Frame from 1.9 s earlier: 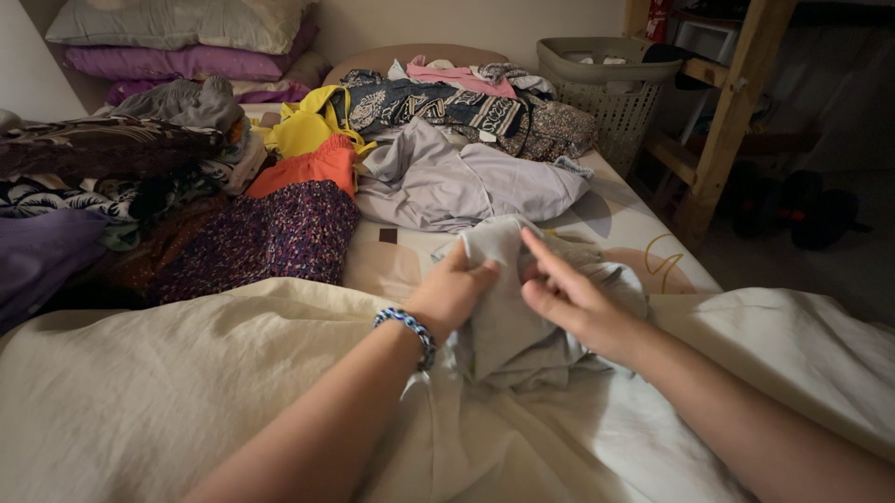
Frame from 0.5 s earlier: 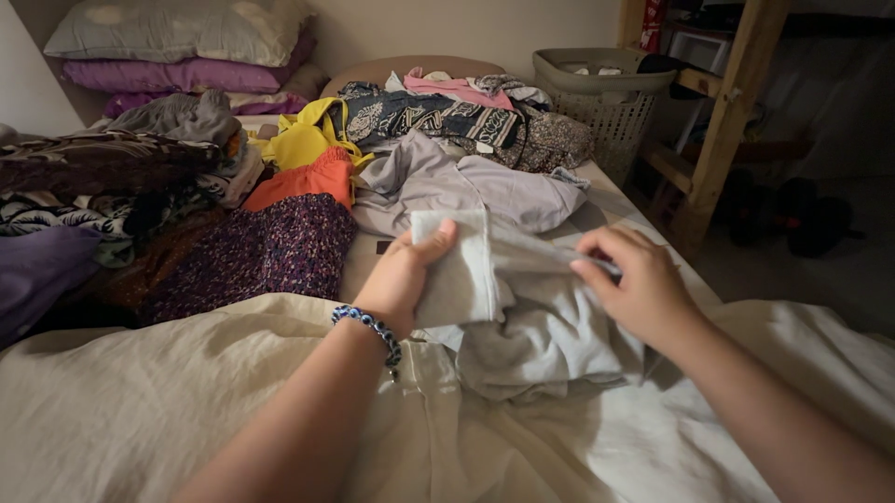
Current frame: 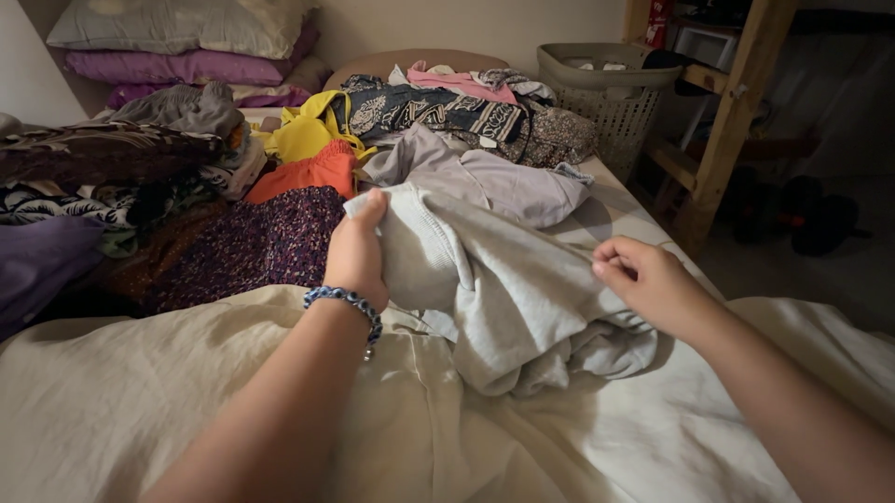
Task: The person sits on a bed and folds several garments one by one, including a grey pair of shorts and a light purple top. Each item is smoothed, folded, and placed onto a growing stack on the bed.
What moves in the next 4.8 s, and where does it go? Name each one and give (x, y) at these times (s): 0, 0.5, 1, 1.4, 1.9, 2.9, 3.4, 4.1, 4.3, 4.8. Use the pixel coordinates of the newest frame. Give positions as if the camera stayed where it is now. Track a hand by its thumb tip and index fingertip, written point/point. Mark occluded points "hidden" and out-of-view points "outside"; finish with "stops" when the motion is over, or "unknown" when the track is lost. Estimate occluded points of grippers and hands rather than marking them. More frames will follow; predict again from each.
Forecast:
light grey drawstring shorts: (506, 291) (516, 329) (518, 332) (509, 293) (496, 272) (485, 305) (506, 312) (544, 355) (553, 359) (596, 349)
left hand: (378, 196)/(395, 203) (515, 286)/(513, 246) (498, 275)/(510, 256) (426, 202)/(418, 199) (357, 185)/(354, 187) (397, 206)/(398, 241) (400, 256)/(335, 265) (547, 275)/(550, 263) (496, 311)/(491, 249) (437, 295)/(431, 269)
right hand: (598, 268)/(599, 268) (548, 281)/(547, 277) (539, 304)/(535, 275) (590, 257)/(593, 238) (613, 244)/(620, 226) (569, 268)/(543, 272) (687, 248)/(724, 225) (543, 297)/(527, 271) (590, 291)/(557, 263) (672, 293)/(644, 263)

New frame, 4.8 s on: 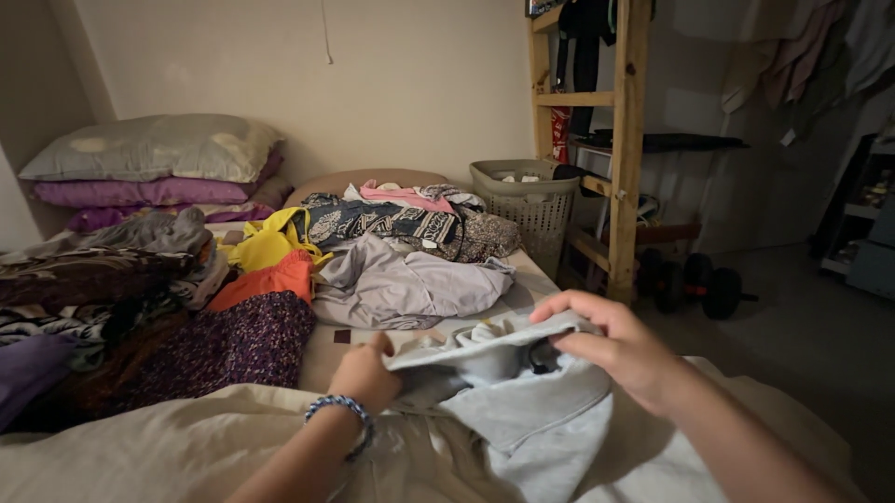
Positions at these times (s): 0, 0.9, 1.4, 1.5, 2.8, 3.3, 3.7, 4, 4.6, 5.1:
light grey drawstring shorts: (524, 405) (447, 346) (445, 339) (431, 327) (482, 389) (489, 402) (491, 388) (492, 383) (491, 379) (491, 369)
left hand: (394, 375)/(387, 352) (293, 375)/(304, 363) (299, 285)/(285, 298) (260, 247)/(243, 264) (344, 322)/(345, 324) (361, 342)/(349, 359) (417, 311)/(419, 297) (481, 281)/(473, 286) (464, 309)/(463, 297) (452, 308)/(456, 276)
right hand: (561, 349)/(541, 329) (613, 350)/(587, 351) (565, 373)/(559, 351) (575, 324)/(570, 317) (591, 314)/(595, 320) (567, 342)/(573, 348) (515, 290)/(514, 289) (485, 267)/(481, 275) (487, 292)/(476, 295) (478, 301)/(474, 290)

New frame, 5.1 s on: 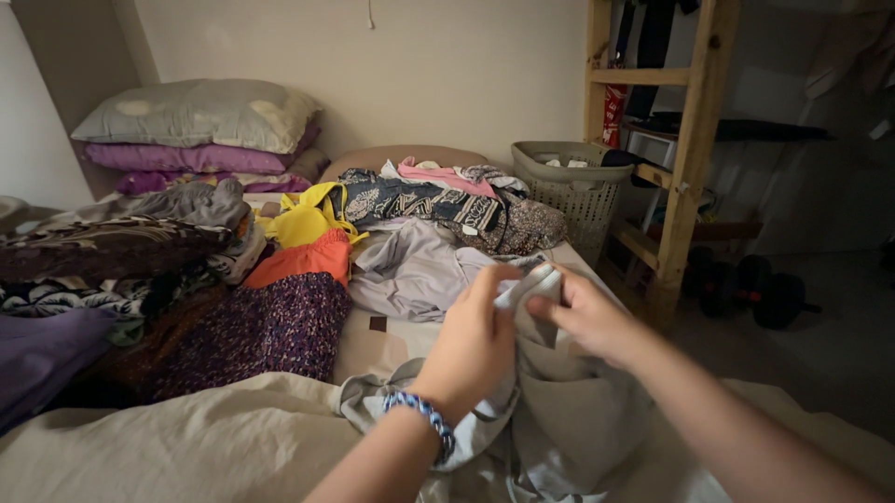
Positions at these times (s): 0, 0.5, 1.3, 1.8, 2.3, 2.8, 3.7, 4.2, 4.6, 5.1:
light grey drawstring shorts: (538, 384) (541, 314) (558, 320) (514, 327) (507, 267) (557, 303) (520, 248) (519, 249) (510, 185) (500, 391)
left hand: (500, 313)/(507, 277) (465, 300)/(458, 278) (450, 339)/(446, 329) (561, 354)/(517, 366) (426, 251)/(424, 249) (585, 393)/(508, 359) (418, 233)/(405, 232) (392, 175)/(400, 165) (374, 161)/(386, 122) (395, 403)/(399, 404)
right hand: (526, 304)/(520, 290) (554, 217)/(575, 199) (564, 224)/(593, 207) (506, 255)/(536, 234) (597, 177)/(617, 179) (569, 215)/(601, 211) (659, 140)/(675, 135) (675, 164)/(675, 160) (679, 203)/(686, 176) (665, 415)/(652, 419)

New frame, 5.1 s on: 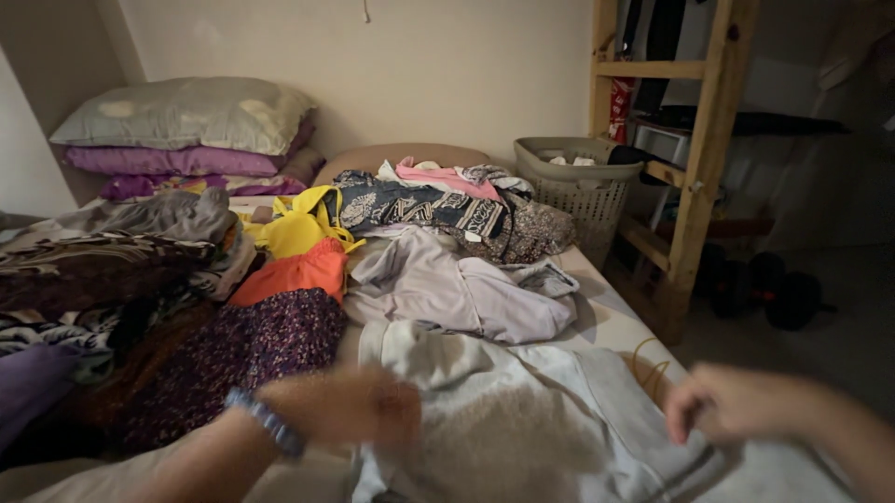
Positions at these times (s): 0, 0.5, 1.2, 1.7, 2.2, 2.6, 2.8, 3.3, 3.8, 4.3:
light grey drawstring shorts: (517, 412) (503, 410) (521, 411) (519, 411) (503, 413) (505, 424) (516, 430) (535, 430) stops
left hand: (401, 431)/(405, 430) (423, 370)/(408, 320) (400, 338)/(393, 335) (496, 439)/(479, 375) (418, 312)/(405, 282) (420, 354)/(413, 341) (439, 368)/(437, 364) (433, 374)/(420, 383) (420, 328)/(413, 334) (445, 350)/(429, 340)
right hand: (702, 437)/(686, 441) (543, 423)/(559, 370) (610, 339)/(627, 326) (546, 391)/(557, 356) (556, 361)/(563, 317) (552, 372)/(557, 333) (529, 370)/(527, 340) (468, 395)/(472, 370) (483, 395)/(470, 370) (485, 343)/(482, 338)

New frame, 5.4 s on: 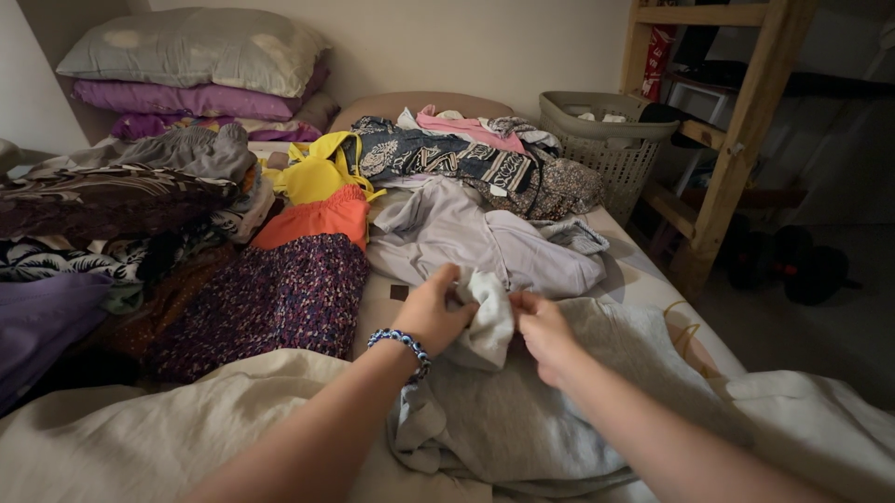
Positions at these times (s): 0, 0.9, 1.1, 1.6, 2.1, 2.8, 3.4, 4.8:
left hand: (475, 307)/(462, 283) (488, 314)/(498, 300) (489, 323)/(490, 308) (488, 313)/(487, 306) (471, 294)/(465, 303) (495, 293)/(504, 306) (470, 273)/(453, 259) (444, 258)/(433, 250)
right hand: (504, 310)/(496, 304) (535, 314)/(531, 313) (545, 319)/(536, 323) (529, 337)/(529, 323) (541, 313)/(535, 312) (541, 304)/(535, 302) (541, 290)/(544, 279) (491, 318)/(485, 307)

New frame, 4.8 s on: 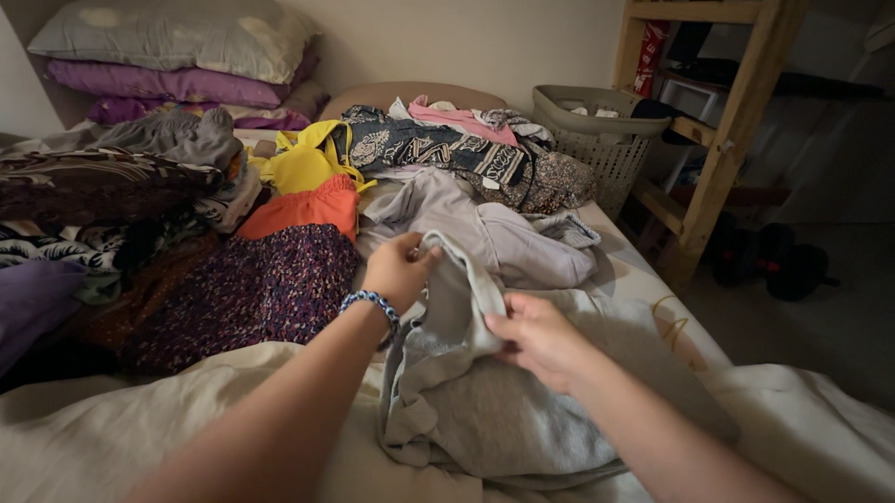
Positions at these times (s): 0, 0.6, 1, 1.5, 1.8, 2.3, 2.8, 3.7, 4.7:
light grey drawstring shorts: (538, 380) (532, 376) (543, 385) (519, 355) (546, 348) (546, 243) (549, 350) (515, 371) (544, 389)
left hand: (437, 252)/(426, 244) (457, 285)/(402, 279) (449, 368)/(397, 332) (525, 445)/(534, 373) (419, 373)/(436, 344) (387, 87)/(395, 51) (378, 360)/(394, 330) (421, 301)/(405, 275) (437, 311)/(431, 284)
right hand: (484, 314)/(478, 302) (595, 312)/(618, 280) (647, 361)/(644, 354) (679, 314)/(654, 316) (734, 303)/(707, 303) (825, 98)/(765, 133) (710, 355)/(702, 358) (564, 375)/(571, 329) (604, 343)/(606, 325)

